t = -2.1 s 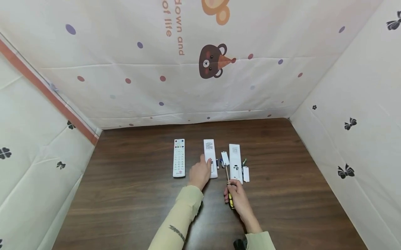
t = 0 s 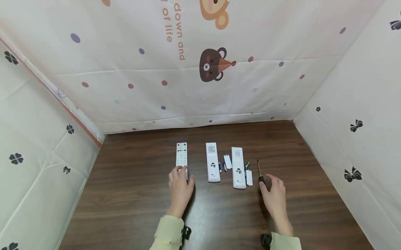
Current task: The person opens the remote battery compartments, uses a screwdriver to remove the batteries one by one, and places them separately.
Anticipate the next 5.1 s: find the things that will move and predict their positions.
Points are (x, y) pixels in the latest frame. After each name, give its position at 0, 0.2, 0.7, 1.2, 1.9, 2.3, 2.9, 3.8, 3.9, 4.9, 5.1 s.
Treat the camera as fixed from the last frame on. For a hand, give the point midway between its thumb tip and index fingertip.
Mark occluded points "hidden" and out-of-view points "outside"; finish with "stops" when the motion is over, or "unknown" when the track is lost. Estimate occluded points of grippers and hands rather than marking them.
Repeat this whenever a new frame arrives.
white remote control: (182, 162) (182, 162) (182, 162) (180, 165) (184, 180) (190, 183) stops
left hand: (190, 173) (188, 168) (188, 168) (180, 171) (185, 182) (190, 184) (190, 183) (186, 182) stops
right hand: (267, 179) (261, 179) (246, 179) (236, 179) (209, 183) (192, 191) (191, 192) (191, 193) (191, 193) (193, 189) (192, 189)

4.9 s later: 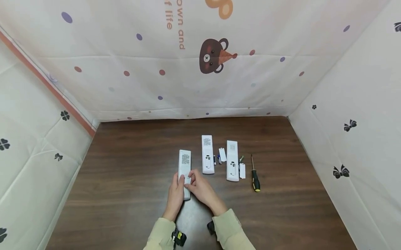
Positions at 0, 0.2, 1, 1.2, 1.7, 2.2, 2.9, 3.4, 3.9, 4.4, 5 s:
white battery cover: (185, 185) (185, 184) (197, 160) (195, 157) (194, 155) (194, 154) (197, 155) stops
right hand: (188, 183) (187, 182) (198, 155) (196, 152) (195, 152) (194, 152) (199, 151) (218, 158) (227, 162) (247, 162) (257, 169)

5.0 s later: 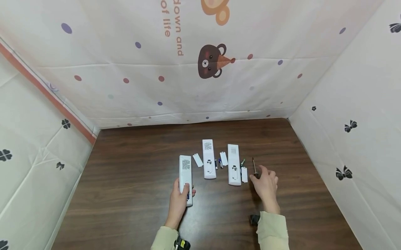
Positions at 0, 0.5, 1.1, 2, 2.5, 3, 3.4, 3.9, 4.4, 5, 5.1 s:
black and yellow screwdriver: (256, 176) (256, 176) (253, 170) (227, 177) (215, 179) (209, 187) (207, 187) (205, 187) stops
right hand: (259, 172) (260, 176) (255, 170) (224, 177) (216, 182) (209, 189) (207, 189) (202, 189) stops

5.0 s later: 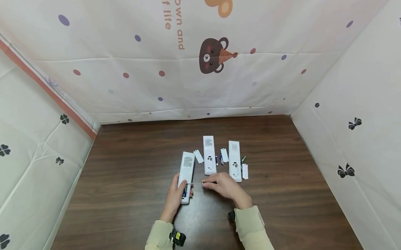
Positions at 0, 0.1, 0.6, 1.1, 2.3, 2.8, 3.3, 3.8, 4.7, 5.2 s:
white remote control: (186, 177) (186, 177) (185, 177) (184, 177) (181, 175) (180, 174) (180, 173) (179, 173) (179, 174) (182, 169)
black and yellow screwdriver: (205, 183) (205, 183) (205, 183) (204, 182) (205, 190) (204, 191) (203, 193) (204, 192) (205, 191) (213, 184)
blue battery: (184, 191) (184, 191) (183, 191) (182, 190) (181, 186) (181, 184) (181, 183) (180, 183) (181, 184) (185, 177)
blue battery: (185, 191) (185, 191) (185, 190) (184, 189) (183, 188) (184, 187) (183, 187) (184, 186) (183, 186) (188, 181)
left hand: (185, 178) (185, 178) (185, 178) (183, 177) (182, 177) (181, 176) (179, 175) (179, 174) (179, 175) (181, 171)
right hand: (204, 185) (204, 186) (204, 186) (204, 184) (205, 192) (200, 194) (197, 196) (198, 195) (202, 194) (210, 187)

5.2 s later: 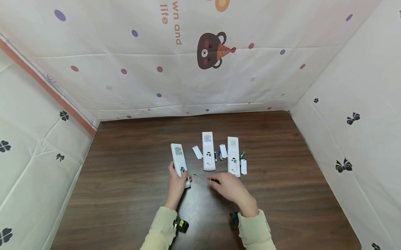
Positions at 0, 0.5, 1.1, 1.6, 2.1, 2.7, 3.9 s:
white remote control: (180, 165) (187, 150) (192, 145) (192, 144) (189, 144) (187, 144) (186, 150)
black and yellow screwdriver: (212, 180) (224, 174) (226, 173) (227, 173) (224, 172) (224, 173) (248, 167)
blue battery: (184, 173) hidden hidden hidden hidden (197, 162) (197, 162)
blue battery: (187, 176) hidden hidden hidden hidden hidden (193, 158)
left hand: (180, 167) (186, 153) (193, 148) (194, 146) (191, 145) (187, 145) (183, 152)
right hand: (208, 182) (222, 175) (225, 174) (226, 174) (223, 173) (223, 174) (249, 165)

